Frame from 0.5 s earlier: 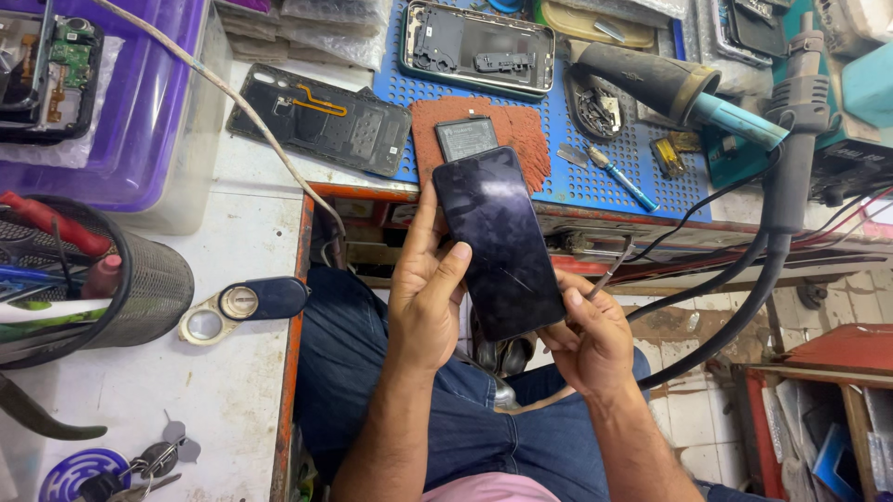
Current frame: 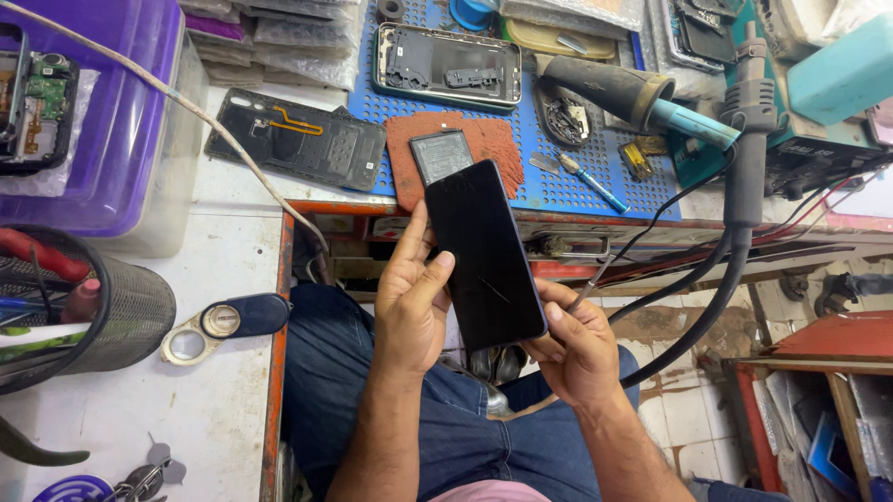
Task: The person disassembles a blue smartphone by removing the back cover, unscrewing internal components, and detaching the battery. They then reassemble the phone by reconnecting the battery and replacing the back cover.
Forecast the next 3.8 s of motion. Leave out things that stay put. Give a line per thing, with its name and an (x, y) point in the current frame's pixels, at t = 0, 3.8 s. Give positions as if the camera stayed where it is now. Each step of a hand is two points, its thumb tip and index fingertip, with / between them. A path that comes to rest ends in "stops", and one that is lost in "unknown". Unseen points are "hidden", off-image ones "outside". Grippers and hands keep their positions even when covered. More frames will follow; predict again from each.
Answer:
blue smartphone: (484, 255) (468, 270)

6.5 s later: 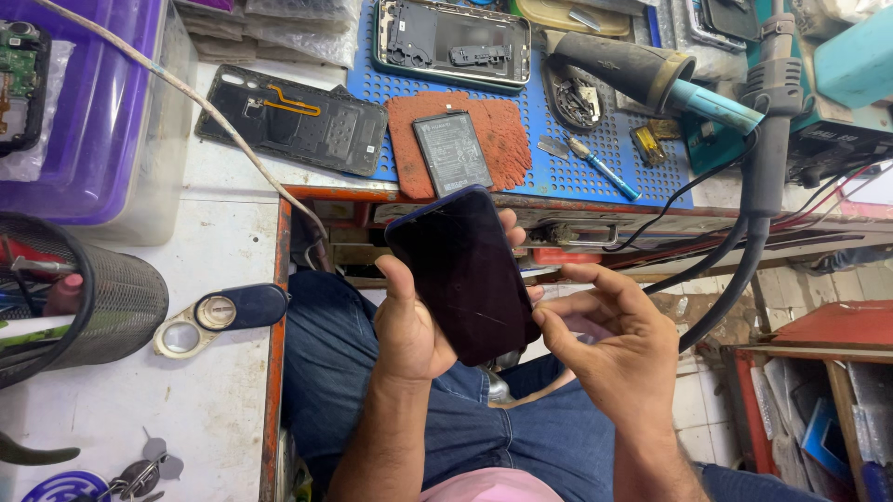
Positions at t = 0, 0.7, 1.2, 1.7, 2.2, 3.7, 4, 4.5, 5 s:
blue smartphone: (463, 276) (469, 277) (469, 281) (453, 273) (446, 274) (437, 264) stops
thin clear plastic pry sheet: (553, 283) (552, 278) (551, 282) (516, 330) (512, 341) (515, 342) (515, 345) (510, 339) (506, 337)
left hand: (381, 264)/(479, 204) (390, 265)/(486, 207) (387, 252)/(485, 208) (399, 255)/(443, 208) (406, 268)/(417, 204) (424, 286)/(407, 207) (428, 287)/(409, 206) stops
right hand: (544, 316)/(572, 270) (538, 308)/(565, 271) (546, 301)/(571, 261) (499, 356)/(520, 310) (490, 360)/(517, 311) (492, 357)/(524, 317) (491, 356)/(524, 316) (490, 352)/(523, 314) (487, 349)/(520, 313)

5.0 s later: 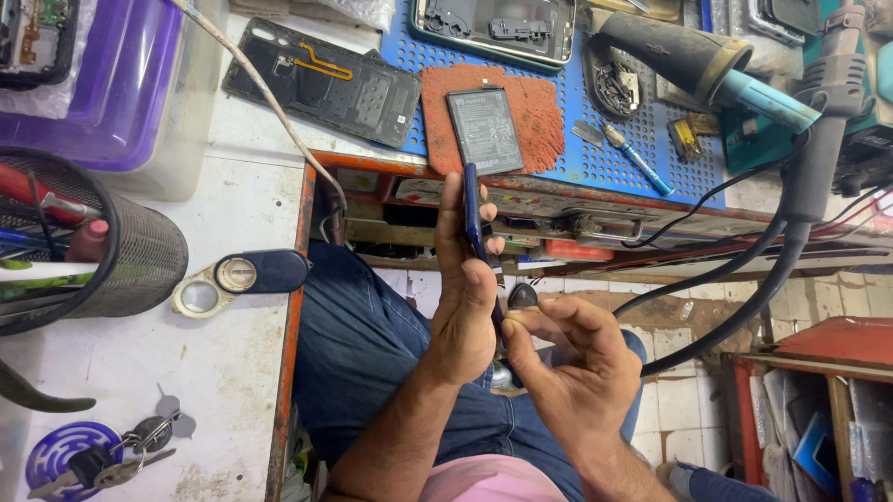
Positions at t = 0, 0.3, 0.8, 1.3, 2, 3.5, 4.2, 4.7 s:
blue smartphone: (479, 245) (477, 245) (476, 245) (477, 244) (490, 250) (500, 267) (519, 306) (522, 254)
thin clear plastic pry sheet: (534, 323) (532, 319) (531, 315) (530, 302) (539, 273) (535, 221) (590, 215) (572, 241)
left hand: (471, 269)/(453, 185) (470, 271)/(449, 185) (466, 270)/(449, 185) (471, 268)/(451, 184) (481, 261)/(464, 183) (480, 237)/(489, 180) (519, 255)/(548, 214) (406, 210)/(515, 211)
right hand: (512, 333)/(552, 301) (510, 330)/(550, 298) (508, 328)/(550, 295) (510, 321)/(551, 287) (513, 291)/(557, 248) (516, 257)/(554, 191) (553, 294)/(598, 153) (589, 254)/(608, 196)

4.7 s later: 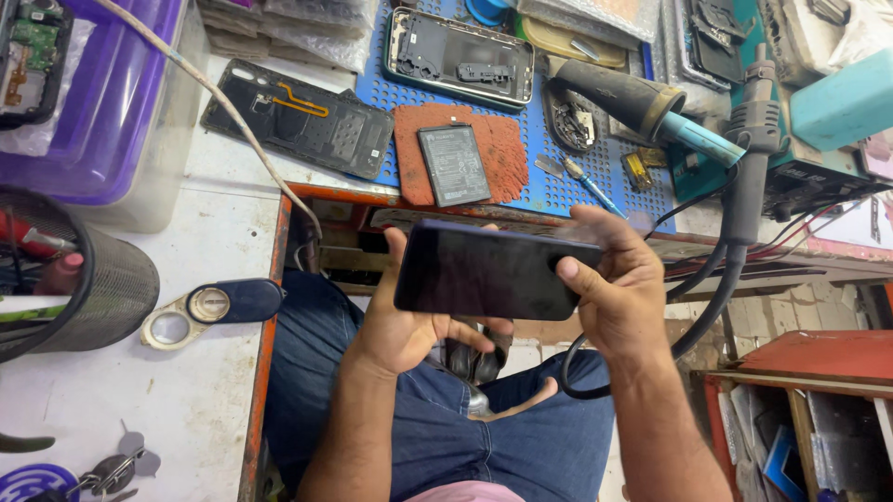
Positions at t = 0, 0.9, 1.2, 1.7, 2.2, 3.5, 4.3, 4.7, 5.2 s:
blue smartphone: (495, 272) (428, 269) (430, 270) (438, 271) (439, 271) (464, 290) (454, 282) (441, 278) (438, 276)
thin clear plastic pry sheet: (541, 258) (525, 286) (526, 283) (524, 273) (525, 266) (533, 249) (534, 288) (531, 308) (543, 325)
left hand: (383, 232)/(488, 231) (331, 247)/(422, 191) (336, 256)/(427, 193) (349, 248)/(443, 196) (351, 245)/(444, 197) (381, 246)/(484, 234) (370, 243)/(477, 227) (351, 241)/(455, 209) (337, 247)/(440, 202)
right hand: (558, 270)/(573, 215) (516, 305)/(524, 272) (517, 306)/(530, 274) (515, 301)/(534, 264) (513, 295)/(534, 261) (520, 270)/(549, 240) (518, 309)/(540, 276) (520, 328)/(532, 304) (528, 336)/(535, 321)

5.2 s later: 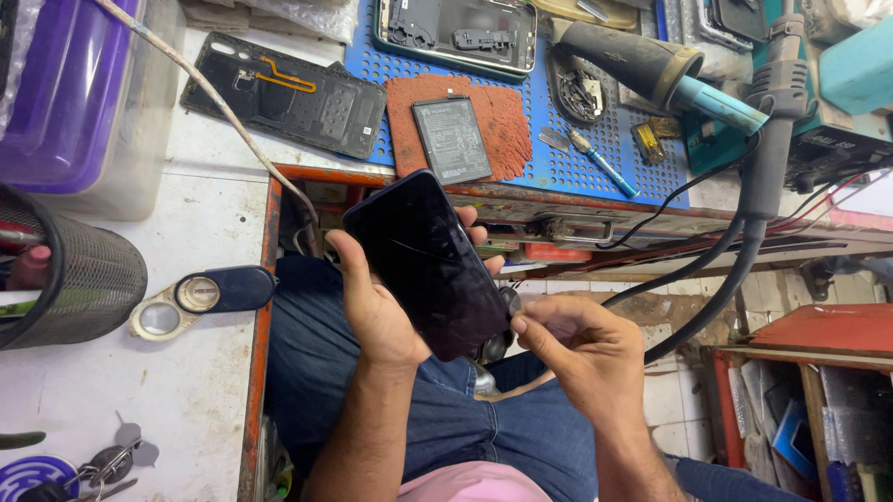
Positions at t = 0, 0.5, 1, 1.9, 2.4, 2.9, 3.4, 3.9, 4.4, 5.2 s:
blue smartphone: (428, 266) (419, 267) (418, 270) (420, 275) (423, 279) (426, 281) (427, 284) (454, 257) (557, 217) (549, 249)
black phone battery: (451, 141) (451, 141) (451, 141) (451, 141) (451, 141) (451, 141) (451, 141) (451, 141) (451, 141) (333, 86)
thin clear plastic pry sheet: (540, 314) (562, 330) (567, 330) (566, 327) (551, 356) (553, 369) (551, 379) (573, 308) (662, 309) (634, 317)
left hand: (323, 239)/(429, 189) (309, 264)/(414, 205) (307, 278)/(397, 203) (308, 289)/(415, 222) (319, 284)/(389, 222) (321, 280)/(390, 225) (327, 275)/(390, 226) (357, 251)/(434, 207) (481, 210)/(411, 128) (391, 104)/(296, 61)
right hand: (524, 325)/(532, 310) (531, 326)/(541, 312) (533, 324)/(542, 310) (534, 323)/(540, 308) (527, 332)/(536, 321) (526, 338)/(532, 330) (525, 351)/(530, 340) (545, 312)/(557, 301) (630, 288)/(645, 282) (614, 305)/(626, 300)

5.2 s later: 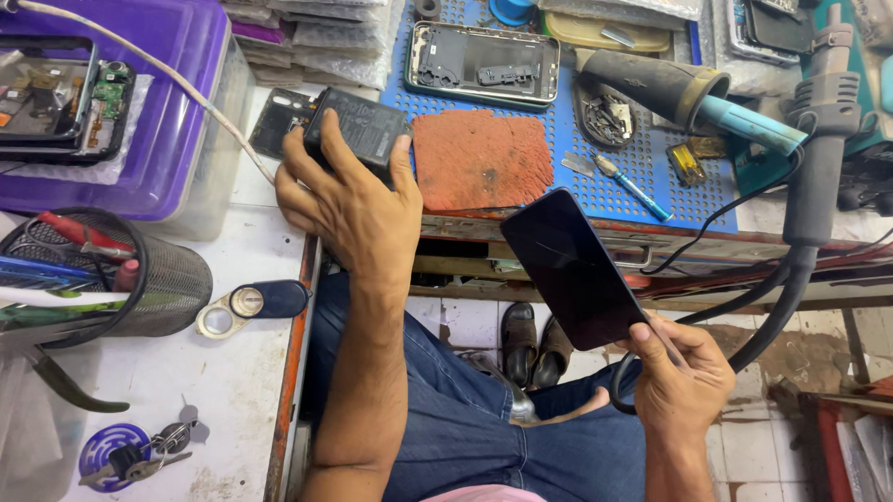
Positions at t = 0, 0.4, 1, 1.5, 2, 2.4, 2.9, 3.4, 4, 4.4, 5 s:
blue smartphone: (573, 271) (527, 191) (497, 128) (497, 124) (495, 128) (498, 127) (500, 127) (501, 128) (501, 127) (499, 128) (516, 134)
thin clear plastic pry sheet: (667, 343) (616, 259) (606, 156) (598, 176) (595, 182) (615, 168) (607, 168) (639, 179) (629, 190) (617, 170) hidden
left hand: (407, 143)/(326, 116) (409, 137)/(337, 110) (551, 169)/(547, 133) (553, 168)/(552, 138) (551, 166)/(557, 136) (556, 170)/(555, 135) (570, 185)/(562, 124) (569, 188)/(563, 127) (569, 192)/(564, 128) (561, 194)/(556, 121) (566, 201)/(504, 85)
right hand: (644, 330)/(657, 324) (614, 248)/(626, 239) (590, 157)/(591, 142) (592, 163)/(594, 149) (586, 167)/(589, 153) (588, 161)/(596, 153) (595, 169)/(601, 159) (623, 175)/(639, 167) (609, 182)/(619, 176) (594, 163)/(606, 152) (577, 158)/(591, 127)

